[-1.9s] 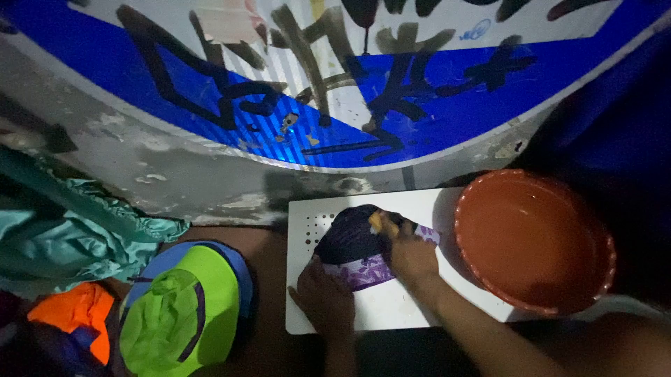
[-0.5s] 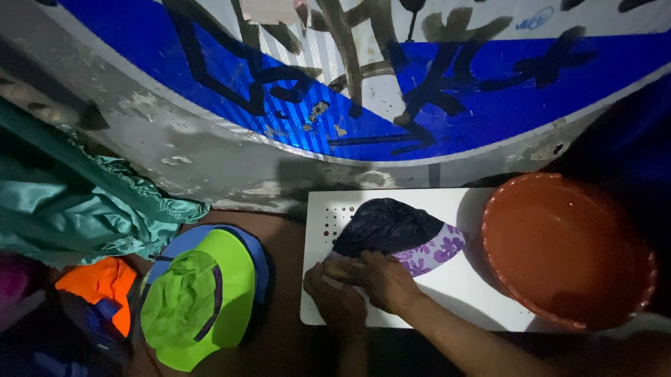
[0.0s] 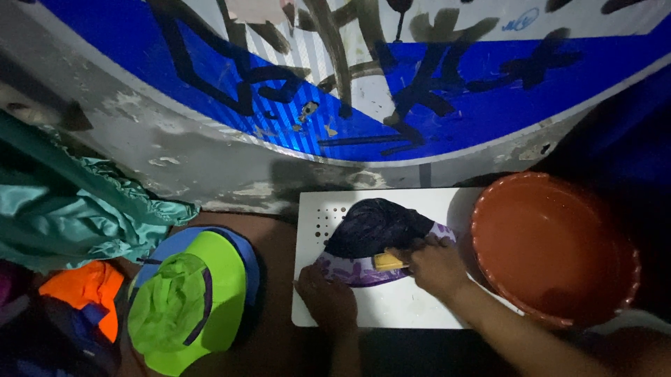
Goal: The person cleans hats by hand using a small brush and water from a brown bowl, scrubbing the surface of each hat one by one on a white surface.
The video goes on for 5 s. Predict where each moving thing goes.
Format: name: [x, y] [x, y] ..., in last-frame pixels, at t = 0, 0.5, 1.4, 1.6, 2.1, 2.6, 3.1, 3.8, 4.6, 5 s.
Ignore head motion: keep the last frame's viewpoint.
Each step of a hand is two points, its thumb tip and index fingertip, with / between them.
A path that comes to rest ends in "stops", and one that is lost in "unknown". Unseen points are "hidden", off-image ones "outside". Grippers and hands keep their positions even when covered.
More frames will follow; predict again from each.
small yellow scrub brush: [391, 260] [382, 269] [383, 284] [398, 266] [400, 276] [365, 248] [361, 211] [408, 197] [521, 218] [525, 217]
left hand: [332, 285]/[320, 264] [324, 278]/[324, 264] [349, 267]/[333, 249] [348, 268]/[333, 248] [345, 266]/[331, 247] [346, 268]/[336, 249] [349, 269]/[337, 248] [350, 267]/[337, 250] [345, 263]/[335, 250] [348, 267]/[335, 249]
right hand: [416, 265]/[390, 252] [408, 273]/[399, 267] [392, 299]/[395, 301] [407, 265]/[404, 258] [410, 280]/[405, 261] [381, 261]/[367, 240] [381, 214]/[379, 203] [426, 211]/[425, 200] [519, 220]/[514, 220] [541, 233]/[543, 226]

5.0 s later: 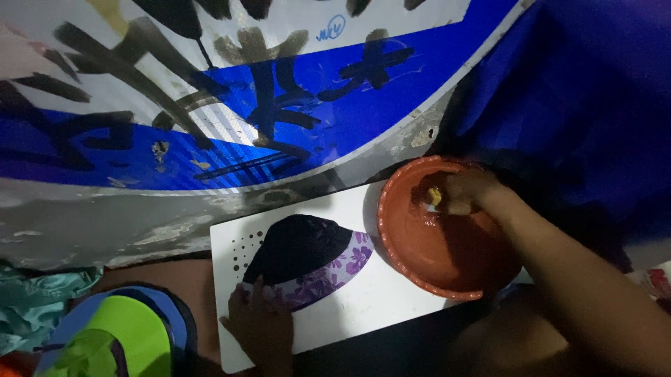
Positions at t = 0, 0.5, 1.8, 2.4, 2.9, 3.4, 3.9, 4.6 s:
small yellow scrub brush: [436, 197] [440, 202] [423, 200] [423, 202] [425, 201] [423, 195] [432, 197] [434, 200]
right hand: [452, 209]/[453, 202] [443, 213]/[435, 193] [445, 197]/[443, 198] [440, 202]/[439, 201] [446, 201]/[448, 196] [447, 207]/[454, 198] [434, 210]/[449, 214] [438, 207]/[451, 207]

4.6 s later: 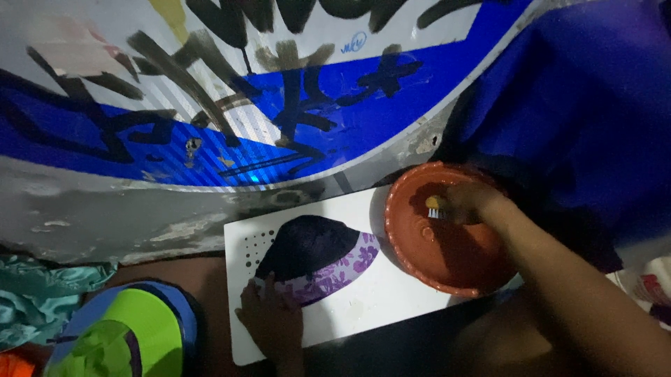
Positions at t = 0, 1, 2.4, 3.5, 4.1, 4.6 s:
small yellow scrub brush: [436, 205] [290, 276] [303, 296] [338, 276] [310, 287] [319, 262]
left hand: [285, 293]/[269, 274] [286, 290]/[266, 279] [287, 293]/[269, 274] [285, 292]/[268, 274] [276, 296]/[254, 282] [247, 311]/[237, 292]
right hand: [440, 211]/[452, 212] [320, 285]/[313, 279] [324, 321]/[312, 293] [346, 312]/[347, 271] [330, 309]/[329, 284] [332, 290]/[324, 256]

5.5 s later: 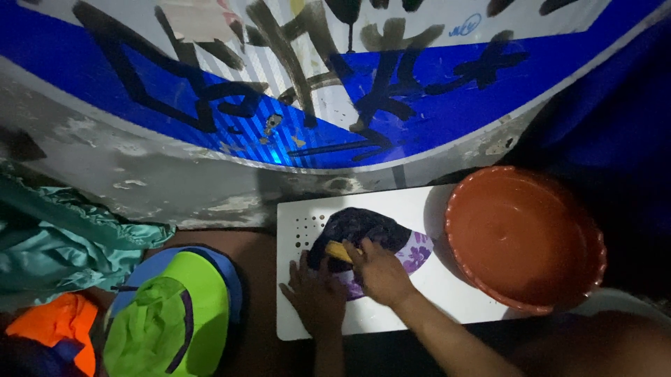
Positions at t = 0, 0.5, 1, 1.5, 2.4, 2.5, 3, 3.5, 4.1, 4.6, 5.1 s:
small yellow scrub brush: [340, 252] [339, 233] [379, 205] [358, 230] [378, 260] [364, 291] [380, 284] [376, 267] [386, 252] [416, 211] [432, 194]
dark bucket hat with purple floral brim: [366, 246] [364, 248] [360, 250] [364, 249] [364, 252] [365, 247] [365, 249] [363, 253] [391, 240] [355, 230] [370, 240]
left hand: [333, 277]/[325, 255] [332, 281]/[314, 255] [330, 277]/[310, 252] [332, 278]/[310, 252] [332, 280]/[311, 253] [331, 278]/[311, 252] [329, 278]/[311, 251] [330, 282]/[297, 256] [339, 255]/[354, 252] [348, 270]/[339, 250] [327, 282]/[324, 266]
right hand: [367, 266]/[351, 239] [362, 252]/[353, 239] [391, 235]/[381, 206] [383, 256]/[371, 224] [394, 270]/[388, 248] [388, 289]/[374, 272] [393, 281]/[381, 265] [404, 288]/[395, 277] [387, 270]/[380, 247] [385, 226]/[410, 209] [418, 215]/[425, 182]

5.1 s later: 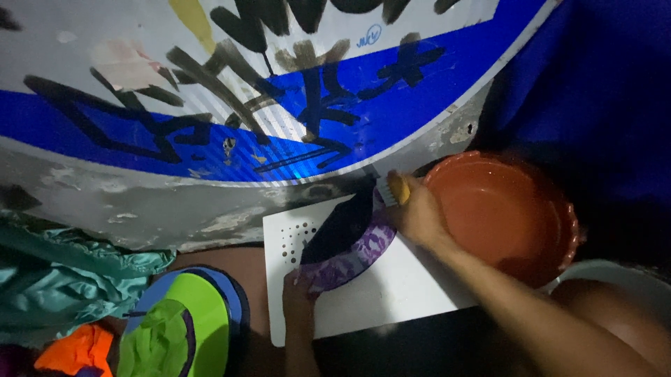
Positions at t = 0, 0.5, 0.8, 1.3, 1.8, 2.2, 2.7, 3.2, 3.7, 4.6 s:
small yellow scrub brush: [395, 188] [385, 218] [433, 173] [458, 190] [455, 182] [457, 182] [374, 212] [370, 222] [380, 217] [335, 271]
dark bucket hat with purple floral brim: [347, 240] [348, 253] [357, 252] [357, 248] [357, 248] [357, 248] [353, 248] [352, 247] [353, 249] [356, 243]
left hand: [315, 285]/[311, 270] [309, 275]/[309, 280] [313, 284]/[307, 270] [337, 284]/[325, 262] [347, 287]/[327, 262] [352, 288]/[333, 262] [354, 286]/[334, 261] [352, 284]/[323, 259] [332, 287]/[322, 262] [332, 280]/[320, 262]
right hand: [383, 211]/[388, 178] [390, 237]/[395, 211] [428, 203]/[441, 171] [467, 198]/[470, 200] [469, 198]/[473, 192] [484, 189]/[485, 192] [382, 230]/[385, 221] [385, 247]/[372, 217] [389, 244]/[383, 214] [352, 288]/[332, 267]

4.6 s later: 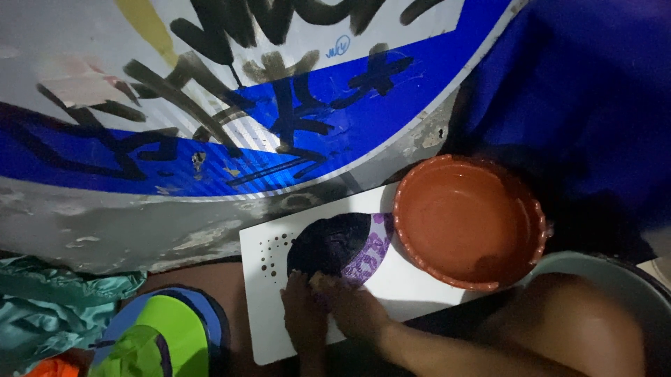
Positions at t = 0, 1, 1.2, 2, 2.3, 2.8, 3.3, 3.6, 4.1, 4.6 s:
small yellow scrub brush: [319, 283] [376, 223] [349, 264] [348, 272] [381, 228] [309, 275] [303, 267] [327, 218] [330, 253] [326, 278]
right hand: [336, 299]/[316, 279] [375, 250]/[371, 218] [357, 294]/[347, 257] [348, 295]/[342, 264] [377, 250]/[377, 217] [324, 285]/[316, 269] [321, 277]/[306, 261] [340, 234]/[334, 217] [351, 273]/[346, 255] [349, 297]/[342, 276]

